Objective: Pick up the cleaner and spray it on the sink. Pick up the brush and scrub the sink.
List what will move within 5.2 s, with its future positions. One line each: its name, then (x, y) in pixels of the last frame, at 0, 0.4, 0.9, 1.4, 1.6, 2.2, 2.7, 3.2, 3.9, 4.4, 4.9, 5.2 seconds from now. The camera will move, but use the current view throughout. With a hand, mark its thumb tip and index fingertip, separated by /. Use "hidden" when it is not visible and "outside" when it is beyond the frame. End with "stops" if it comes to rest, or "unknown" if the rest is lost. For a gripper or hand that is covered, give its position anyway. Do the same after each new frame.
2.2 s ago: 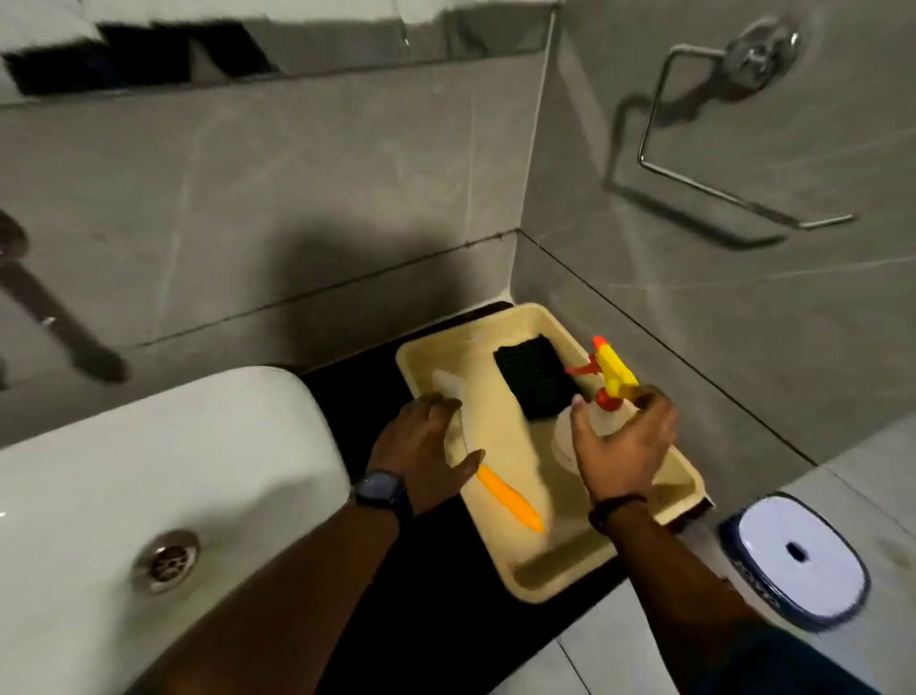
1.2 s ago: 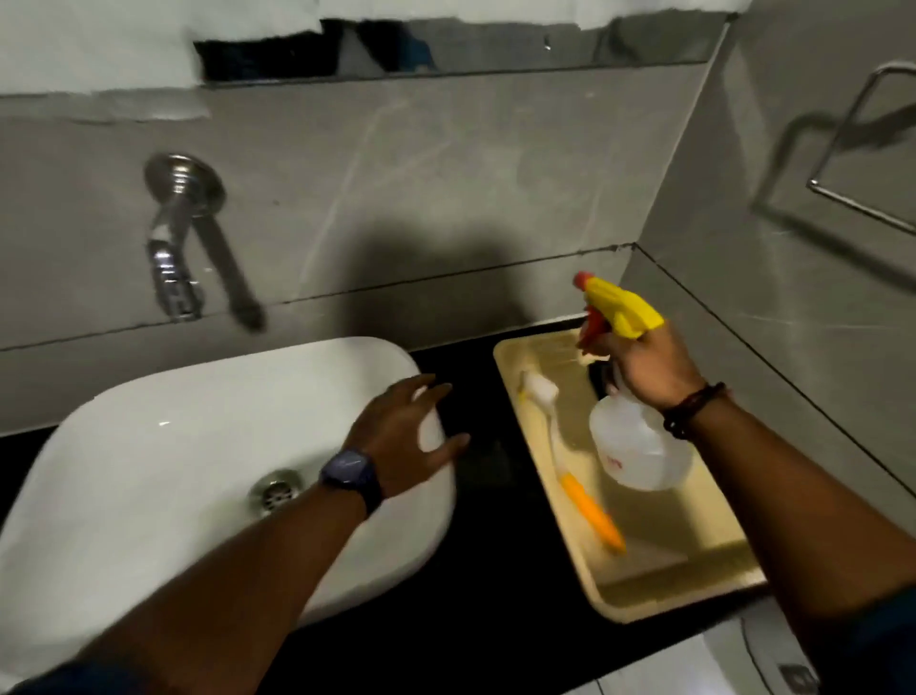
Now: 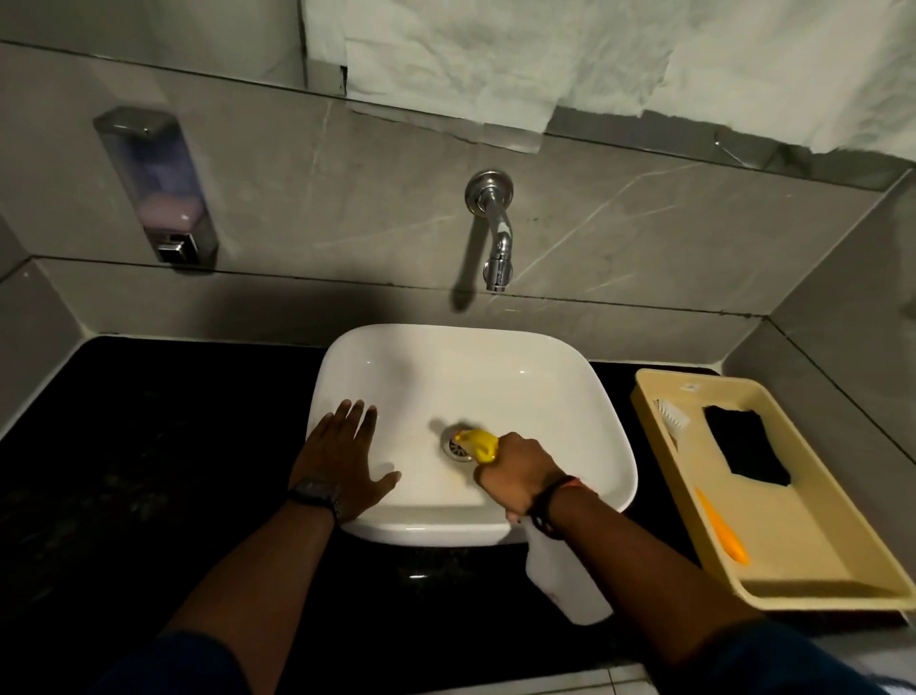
spray bottle with yellow and red trigger: (544, 542) (584, 505) (794, 452) (814, 500) (804, 500) (812, 502) stops
white scrub brush with orange handle: (696, 487) (696, 487) (696, 487) (696, 487) (696, 487) (694, 468) (721, 432) (474, 447) (482, 438) (493, 486) (494, 416) (501, 491)
left hand: (400, 468)/(371, 400) (398, 464)/(370, 402) (691, 432)/(657, 398) (730, 481)/(701, 420) (723, 483)/(697, 426) (678, 426)/(654, 380) (430, 423)/(388, 372) (395, 441)/(347, 395) stops
right hand: (491, 475)/(492, 480) (544, 430)/(543, 437) (836, 392)/(836, 379) (849, 451)/(854, 442) (835, 450)/(853, 443) (696, 497)/(696, 482) (710, 434)/(725, 462) (476, 456)/(483, 457) (476, 439)/(490, 439) (504, 483)/(528, 496) (507, 425)/(526, 426) (510, 489)/(532, 491)

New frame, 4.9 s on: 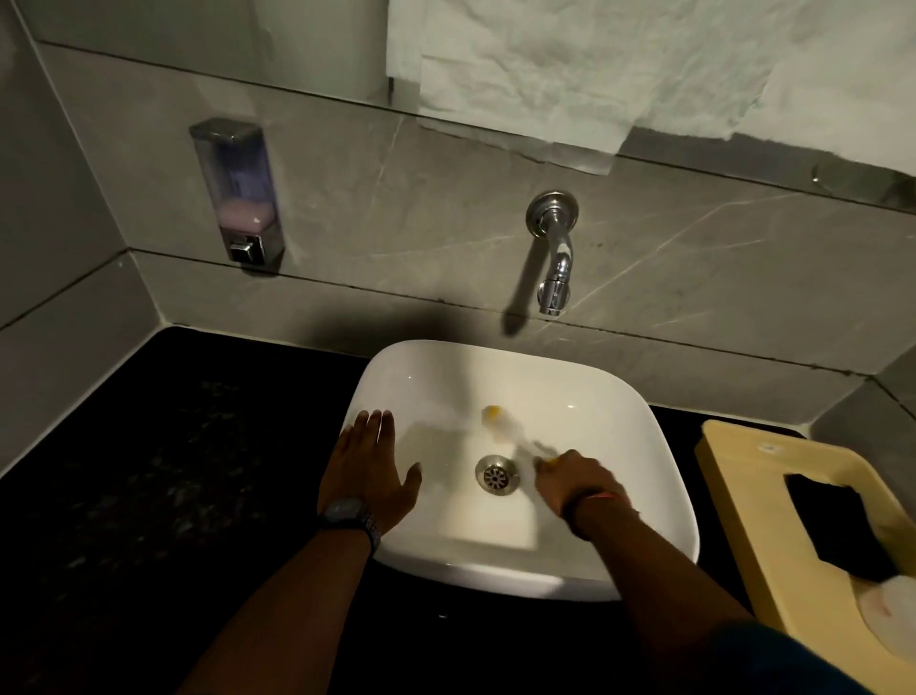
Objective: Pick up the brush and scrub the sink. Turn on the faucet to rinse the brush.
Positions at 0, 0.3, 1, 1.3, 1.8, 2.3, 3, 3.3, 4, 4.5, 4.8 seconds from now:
white scrub brush with orange handle: (535, 450) (535, 536) (615, 473) (538, 530) (608, 494) (641, 425) (644, 411) (636, 381) (628, 379) (654, 390) (631, 398)
left hand: (416, 461)/(383, 406) (420, 465)/(388, 409) (415, 466)/(385, 408) (416, 464)/(384, 410) (418, 439)/(402, 406) (556, 274)/(572, 283) (565, 285)/(559, 289) (576, 286)/(558, 283) (574, 295)/(552, 293) (576, 296)/(554, 292) (573, 296)/(548, 296)
right hand: (548, 462)/(571, 467) (545, 535)/(571, 542) (620, 481)/(651, 487) (548, 534)/(565, 523) (606, 490)/(637, 516) (642, 425)/(691, 470) (647, 409)/(690, 454) (640, 385)/(673, 423) (631, 382)/(669, 416) (651, 383)/(696, 427) (630, 396)/(682, 432)

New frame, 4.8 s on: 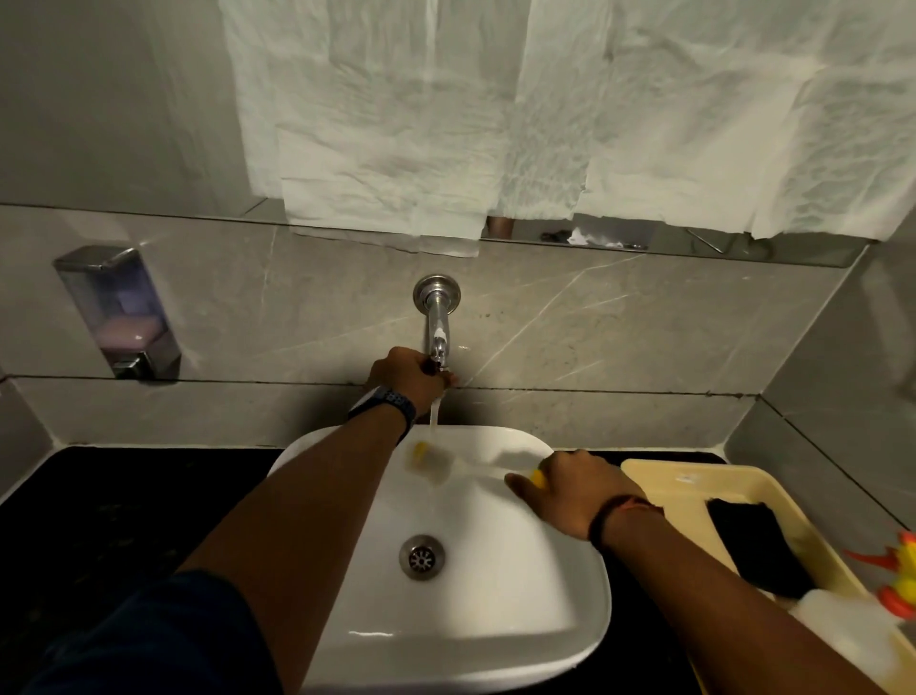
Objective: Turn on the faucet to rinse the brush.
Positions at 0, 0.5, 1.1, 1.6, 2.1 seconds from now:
white scrub brush with orange handle: (505, 474) (543, 462) (550, 454) (528, 455) (700, 484)
left hand: (457, 374)/(435, 375) (445, 381)/(443, 325) (443, 375)/(437, 323) (460, 374)/(443, 327) (614, 456)/(594, 412)
right hand: (507, 472)/(557, 501) (541, 470)/(579, 477) (548, 445)/(592, 454) (530, 458)/(570, 469) (701, 502)/(717, 522)

